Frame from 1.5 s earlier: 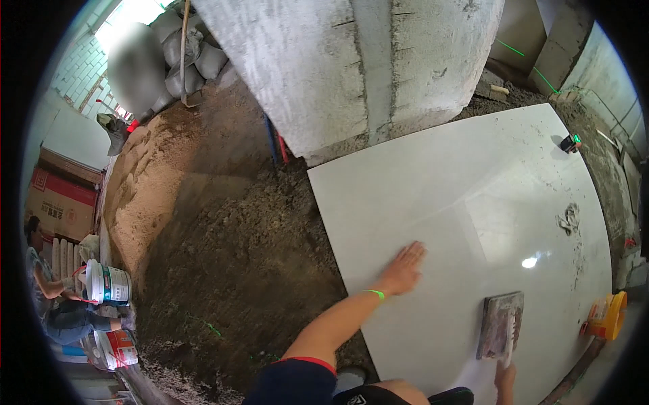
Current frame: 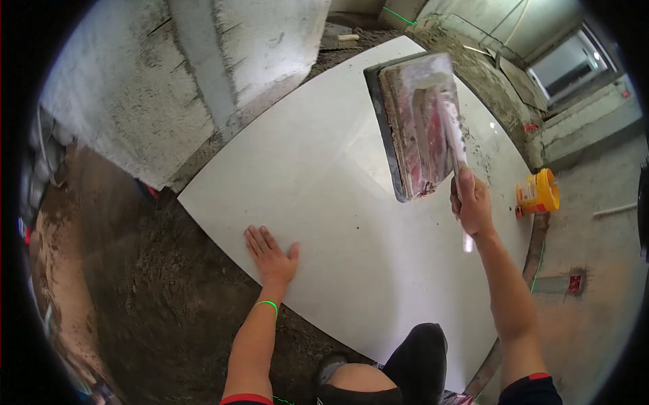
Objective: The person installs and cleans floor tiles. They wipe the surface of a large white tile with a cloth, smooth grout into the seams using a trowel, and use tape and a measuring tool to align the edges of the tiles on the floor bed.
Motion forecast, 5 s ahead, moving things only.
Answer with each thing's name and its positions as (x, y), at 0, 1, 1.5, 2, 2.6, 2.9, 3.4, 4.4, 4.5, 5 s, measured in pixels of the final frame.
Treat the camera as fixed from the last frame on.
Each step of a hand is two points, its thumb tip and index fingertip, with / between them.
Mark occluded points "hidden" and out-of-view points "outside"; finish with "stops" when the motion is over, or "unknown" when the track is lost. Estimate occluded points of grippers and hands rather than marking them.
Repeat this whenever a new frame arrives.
rubber tile-tapping paddle with white handle: (418, 127) (470, 332) (492, 314) (490, 314) (528, 241) (496, 309) (501, 271) (374, 100) (366, 87) (355, 123)
left hand: (295, 246)/(262, 227) (438, 223)/(439, 200) (368, 196)/(360, 175) (412, 366)/(419, 358) (400, 274)/(391, 248) (407, 281)/(400, 256) (410, 283)/(403, 257) (321, 230)/(290, 213) (319, 229)/(288, 213) (324, 229)/(294, 214)
right hand: (467, 189)/(459, 211) (467, 350)/(462, 359) (495, 327)/(478, 338) (488, 325)/(471, 334) (515, 284)/(500, 284) (496, 316)/(483, 326) (504, 295)/(493, 299) (449, 176)/(444, 193) (432, 165)/(424, 178) (406, 143)/(413, 171)

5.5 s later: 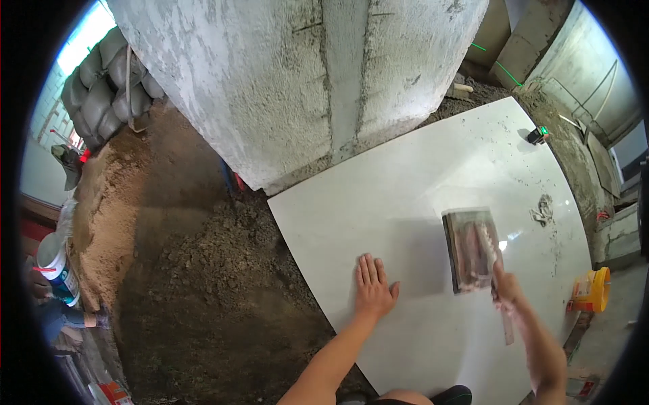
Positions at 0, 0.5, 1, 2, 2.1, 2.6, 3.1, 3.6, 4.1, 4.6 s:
rubber tile-tapping paddle with white handle: (474, 250) (471, 256) (482, 294) (415, 189) (463, 216) (425, 183) (423, 154) (457, 238) (396, 270) (430, 212)
left hand: (396, 281)/(377, 258) (397, 283)/(378, 261) (396, 284)/(376, 255) (376, 238)/(361, 217) (378, 234)/(363, 214) (379, 235)/(367, 214) (382, 233)/(367, 215) (382, 227)/(368, 204) (324, 257)/(298, 246) (323, 259)/(299, 248)
right hand: (497, 261)/(497, 285) (488, 275)/(488, 291) (504, 307)/(501, 324) (452, 232)/(459, 244) (471, 228)/(476, 251) (463, 219)/(466, 230) (482, 207)/(481, 223) (473, 256)/(476, 279) (421, 287)/(431, 305) (449, 227)/(452, 244)

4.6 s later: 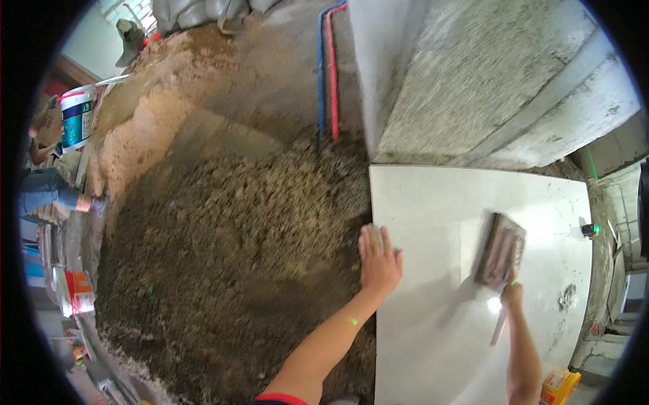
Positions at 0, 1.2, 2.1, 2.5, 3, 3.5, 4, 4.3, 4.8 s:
rubber tile-tapping paddle with white handle: (502, 253) (497, 244) (481, 310) (481, 309) (502, 255) (527, 206) (518, 282) (509, 287) (517, 279)
left hand: (400, 253)/(381, 231) (373, 209)/(352, 190) (396, 201)/(376, 170) (423, 230)/(410, 198) (421, 225)/(409, 197) (439, 210)/(423, 183) (434, 205)/(421, 177) (434, 206)/(419, 180) (473, 221)/(462, 195)
right hand: (511, 275)/(505, 291) (507, 263)/(503, 284) (483, 333)/(478, 350) (482, 333)/(478, 346) (498, 305)/(498, 311) (536, 272)/(523, 276) (514, 303)/(502, 317) (504, 308)/(494, 321) (525, 295)/(528, 296)

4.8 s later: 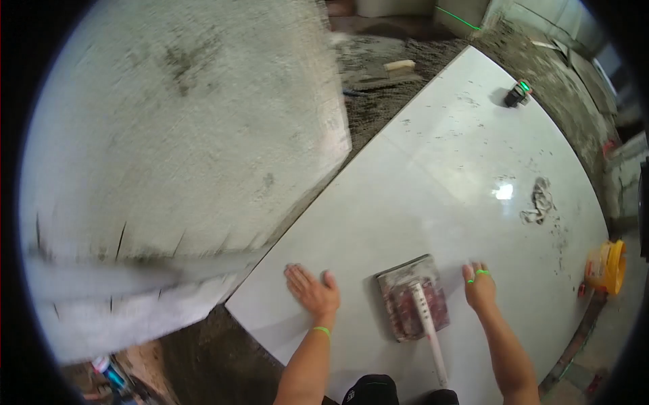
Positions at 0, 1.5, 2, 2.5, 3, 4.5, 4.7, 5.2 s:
notched trowel with wooden handle: (392, 75) (392, 75) (392, 75) (400, 64) (408, 47) (272, 242) (276, 237) (276, 226)
left hand: (327, 273)/(296, 265) (284, 287)/(272, 277) (420, 96)/(404, 85) (391, 69)/(392, 61) (401, 56)/(396, 50) (301, 248)/(295, 248) (302, 244)/(298, 245) (309, 232)/(303, 237)
right hand: (458, 275)/(470, 264) (443, 183)/(466, 180) (446, 194)/(472, 186) unknown

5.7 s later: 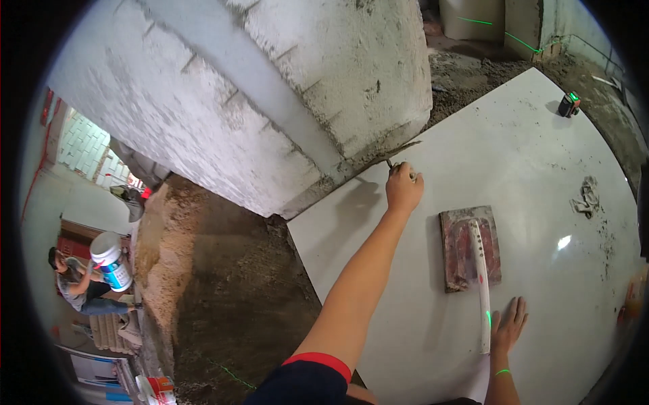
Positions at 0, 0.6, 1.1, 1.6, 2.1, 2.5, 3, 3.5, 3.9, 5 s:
rubber tile-tapping paddle with white handle: (471, 249) (467, 246) (460, 308) (522, 392) outside outside outside hidden hidden outside
notched trowel with wooden handle: (396, 157) (402, 175) (398, 175) (396, 172) (389, 167) (394, 164) (392, 163) (391, 162) (390, 161) (393, 168)
left hand: (420, 176)/(411, 172) (426, 216)/(421, 191) (420, 222)/(410, 188) (421, 218)/(410, 180) (411, 209)/(402, 174) (413, 205)/(401, 172) (414, 205)/(398, 177) (407, 198)/(398, 171) (406, 200)/(395, 167) (409, 207)/(401, 172)
right hand: (501, 314)/(518, 300) (469, 293)/(468, 298) (439, 359)/(440, 361) outside outside outside outside outside outside outside

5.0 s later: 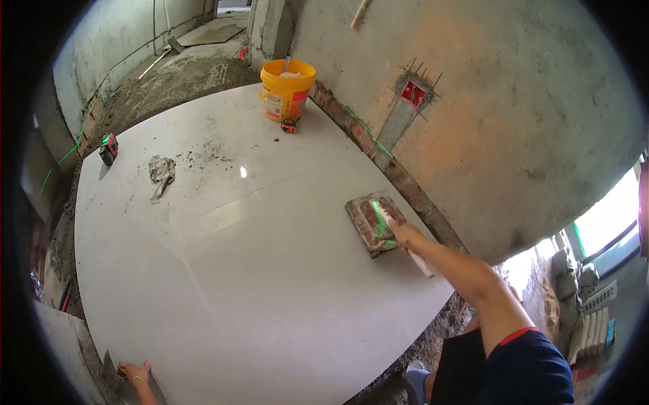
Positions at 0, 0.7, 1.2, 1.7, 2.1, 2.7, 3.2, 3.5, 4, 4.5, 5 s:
rubber tile-tapping paddle with white handle: (377, 224) (331, 182) (280, 232) (230, 288) (203, 301) (190, 294) (244, 294) (237, 301) (234, 301) (306, 301) (443, 287)
notched trowel with wooden handle: (112, 370) (113, 371) (114, 369) (115, 366) (117, 364) (116, 361) (100, 368) hidden hidden outside hidden
left hand: (144, 366)/(116, 362) (151, 363)/(123, 361) (152, 357)/(124, 358) (150, 354)/(121, 354) (146, 353)/(125, 353) (133, 350)/(123, 348) (111, 350)/(105, 352) (101, 390)/(94, 391) unknown
right hand: (388, 219)/(393, 236) (371, 193)/(377, 212) (305, 225)/(320, 242) (243, 284)/(265, 292) (237, 308)/(258, 304) (227, 315)/(249, 311) (264, 292)/(290, 292) (256, 298)/(282, 298) (251, 299)/(277, 298) (340, 292)/(363, 291) (459, 305)/(462, 320)

